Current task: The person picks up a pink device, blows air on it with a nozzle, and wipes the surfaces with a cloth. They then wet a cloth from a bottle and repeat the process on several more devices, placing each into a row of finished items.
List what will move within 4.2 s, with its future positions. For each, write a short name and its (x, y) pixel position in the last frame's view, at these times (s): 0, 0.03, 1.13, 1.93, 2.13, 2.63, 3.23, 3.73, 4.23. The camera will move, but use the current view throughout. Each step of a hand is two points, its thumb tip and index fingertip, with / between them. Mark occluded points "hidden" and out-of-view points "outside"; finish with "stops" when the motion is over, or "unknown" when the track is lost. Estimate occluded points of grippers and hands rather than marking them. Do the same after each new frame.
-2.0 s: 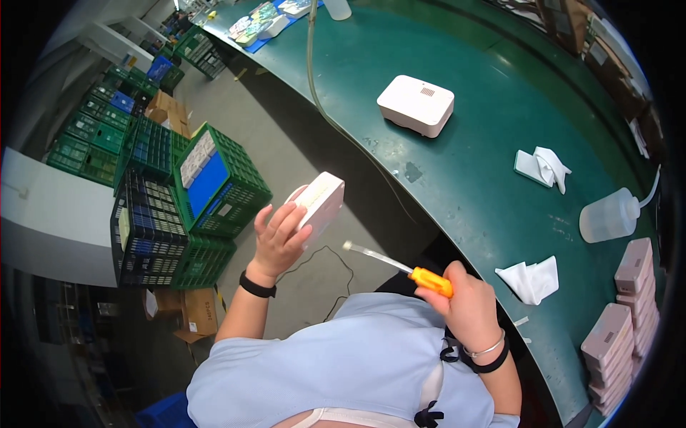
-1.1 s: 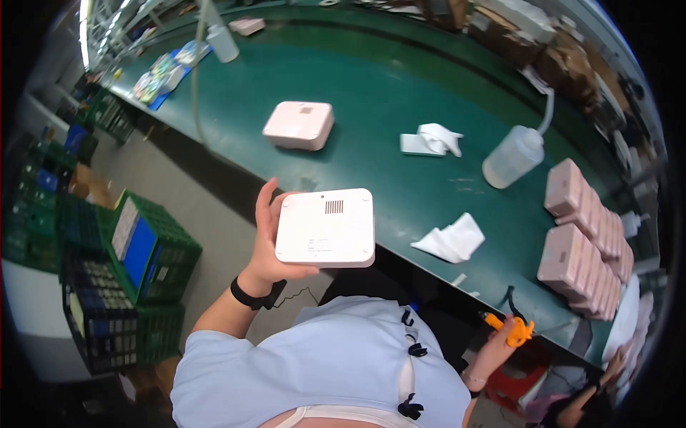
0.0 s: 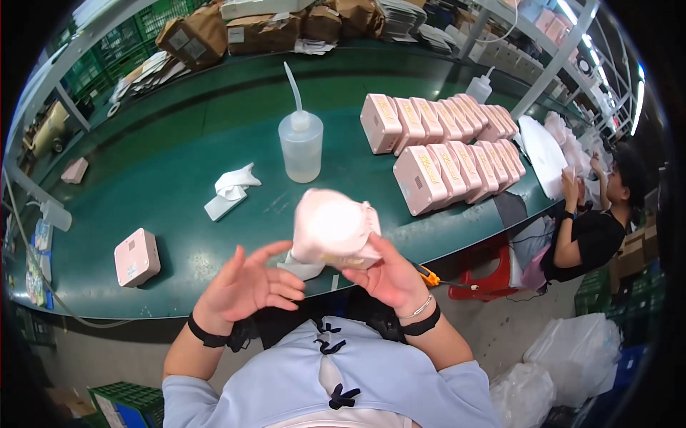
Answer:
white wiping cloth: (303, 269) (303, 269) (301, 255) (332, 269) (350, 263) (367, 238) (374, 219) (374, 223) (378, 231)
white cloth with flat pad: (232, 189) (232, 189) (232, 189) (239, 178) (239, 180) (189, 182) stops
translucent squeeze bottle: (301, 147) (301, 147) (301, 147) (301, 147) (301, 147) (301, 147) (308, 288) (305, 308) (304, 269)
left hand: (253, 253)/(294, 248) (250, 254)/(291, 247) (281, 282)/(279, 272) (240, 210)/(243, 193) (228, 203)/(235, 186) (305, 183)/(281, 143) (303, 310)/(312, 258) (301, 326)/(311, 286) (307, 296)/(317, 240)
right hand: (365, 242)/(346, 233) (372, 235)/(350, 230) (326, 266)/(323, 258) (334, 280)/(337, 276) (351, 264)/(358, 257) (373, 237)/(373, 219) (375, 226)/(382, 196) (372, 237)/(378, 201) (385, 238)/(386, 206)

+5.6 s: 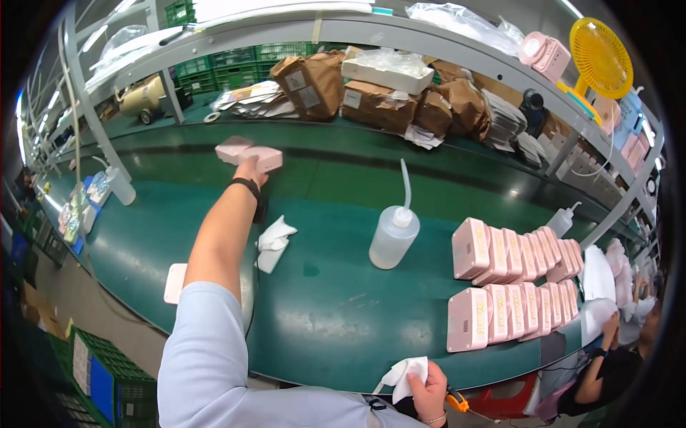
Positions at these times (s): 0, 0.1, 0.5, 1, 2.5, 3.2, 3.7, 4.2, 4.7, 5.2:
white wiping cloth: (405, 377) (405, 374) (406, 369) (404, 370) (403, 373) (403, 375) (406, 346) (315, 366) (396, 315) (346, 353)
pink device: (260, 158) (255, 162) (217, 207) (217, 215) stops
pink device: (233, 149) (233, 149) (233, 149) (233, 149) (233, 149) (340, 164) (338, 387) (329, 367) (332, 369) (314, 353)
left hand: (256, 154)/(255, 160) (248, 150)/(247, 157) (218, 203)/(203, 203) (172, 289)/(186, 292) (315, 180)/(310, 189) (312, 159)/(319, 165) (297, 343)/(308, 321) (285, 349)/(292, 327) (288, 351)/(295, 323) (280, 343)/(283, 313)
right hand: (409, 374)/(411, 363) (407, 375)/(409, 363) (411, 366)/(412, 356) (410, 367)/(410, 357) (409, 371)/(410, 363) (409, 374)/(408, 363) (398, 370)/(407, 344) (304, 422)/(306, 389) (361, 366)/(380, 334) (343, 393)/(346, 376)

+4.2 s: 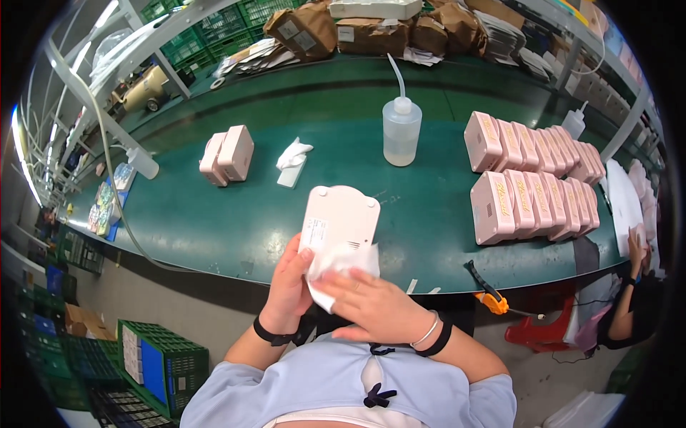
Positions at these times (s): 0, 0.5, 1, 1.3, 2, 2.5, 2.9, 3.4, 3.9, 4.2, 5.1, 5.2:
orange air blow gun: (493, 303) (493, 303) (493, 303) (493, 303) (441, 317) (313, 329) (314, 335) (320, 322) (317, 324) (320, 329) (509, 295) (501, 299)
white wiping cloth: (343, 267) (411, 194) (373, 254) (390, 245) stops
pink device: (340, 225) (344, 232) (329, 225) (312, 230) (250, 330) (243, 348) (235, 327) (246, 353) (236, 356) (238, 356) (277, 311) (306, 300)
left hand: (309, 248)/(316, 231) (313, 250)/(319, 226) (305, 247)/(307, 221) (295, 255)/(297, 226) (237, 338)/(235, 315) (243, 357)/(238, 340) (229, 347)/(234, 333) (230, 355)/(242, 350) (232, 369)/(241, 356) (234, 364)/(238, 356) (268, 334)/(273, 292) (294, 323)/(300, 280)
right hand: (335, 331)/(335, 293) (381, 243)/(398, 212) (375, 298)/(375, 277) (435, 344)/(437, 339) (419, 321)/(422, 286) (329, 336)/(334, 325) (324, 339)/(335, 327) (327, 330)/(340, 318) (323, 332)/(335, 319) (328, 340)/(339, 325) (495, 293)/(497, 287) (487, 295)/(487, 288)

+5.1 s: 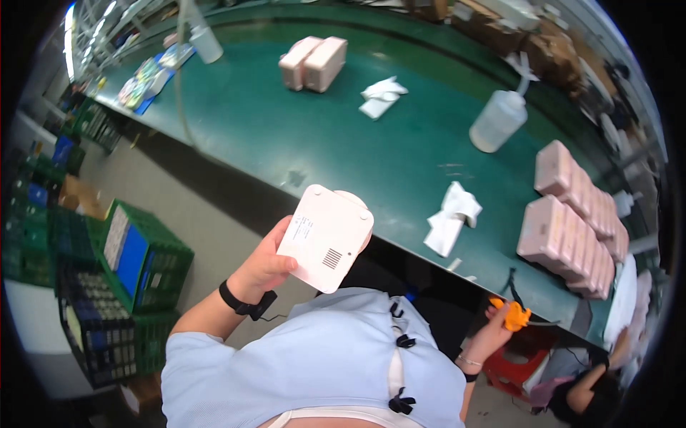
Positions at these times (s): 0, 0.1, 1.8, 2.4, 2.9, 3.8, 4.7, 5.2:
orange air blow gun: (513, 315) (506, 315) (519, 309) (519, 309) (534, 334) (342, 271) (353, 277) (517, 320)
pink device: (325, 63) (325, 63) (325, 63) (328, 59) (342, 82) (225, 236) (212, 246) (277, 192)
pink device: (326, 238) (361, 235) (596, 285) hidden hidden hidden hidden hidden
left hand: (296, 261)/(312, 216) (332, 257)/(348, 214) (309, 180)/(301, 157) (323, 78)/(304, 62) (309, 80)/(308, 77) (225, 257)/(212, 220) (204, 262)/(194, 250) (235, 202)/(264, 186)
right hand: (506, 306)/(508, 302) (499, 305)/(500, 299) (603, 311)/(609, 314) (469, 316)/(478, 311) (512, 323)/(516, 315) (352, 292)/(370, 277) (361, 294)/(374, 280) (503, 311)/(509, 304)

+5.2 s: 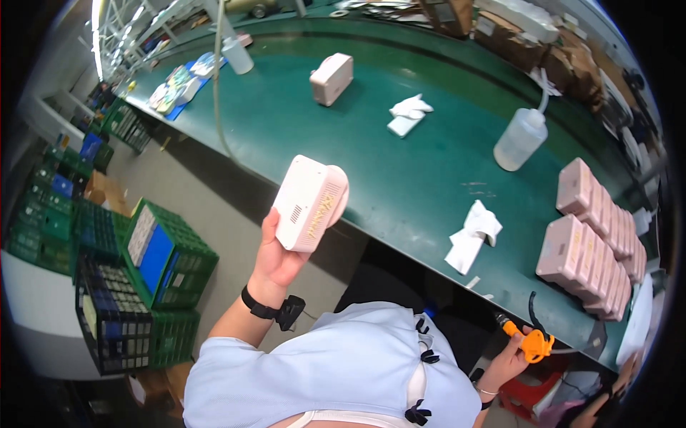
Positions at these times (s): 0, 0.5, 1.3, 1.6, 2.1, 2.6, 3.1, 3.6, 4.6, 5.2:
orange air blow gun: (533, 343) (524, 336) (524, 336) (524, 336) (524, 336) (524, 336) (544, 354) (372, 281) (358, 265) (360, 280)
pink device: (332, 78) (332, 78) (332, 78) (332, 78) (332, 78) (333, 76) (311, 131) (257, 262) (269, 246) (275, 286)
pink device: (311, 203) (446, 203) hidden (632, 342) (625, 321) stops
left hand: (270, 209)/(298, 196) (417, 213)/(428, 189) (463, 274)/(486, 244) (396, 227)/(406, 206) (315, 168)/(312, 153) (334, 99)/(302, 78) (289, 136)/(294, 125) (247, 259)/(250, 248) (260, 272)/(273, 260) (258, 291)/(270, 284)
right hand: (520, 333)/(527, 327) (492, 321)/(491, 317) unknown

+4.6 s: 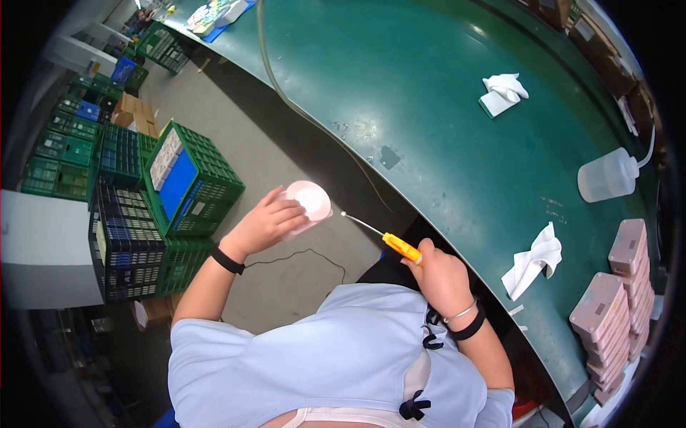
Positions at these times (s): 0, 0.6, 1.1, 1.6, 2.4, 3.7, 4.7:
orange air blow gun: (402, 247) (400, 264) (401, 268) (471, 325) (540, 378) stops
pink device: (304, 207) (301, 245) (291, 234) (307, 227) (539, 275) (537, 299) (551, 266)
left hand: (287, 228)/(304, 217) (281, 244)/(294, 236) (273, 243)/(291, 237) (290, 241)/(290, 210) (503, 277)/(513, 226) (483, 293)/(503, 241) (493, 274)/(506, 207)
right hand: (402, 268)/(423, 260) (404, 274)/(423, 265) (404, 285)/(423, 274) (457, 319)/(466, 311) (494, 348)/(494, 345) (563, 297)/(578, 286) (545, 300)/(553, 279)

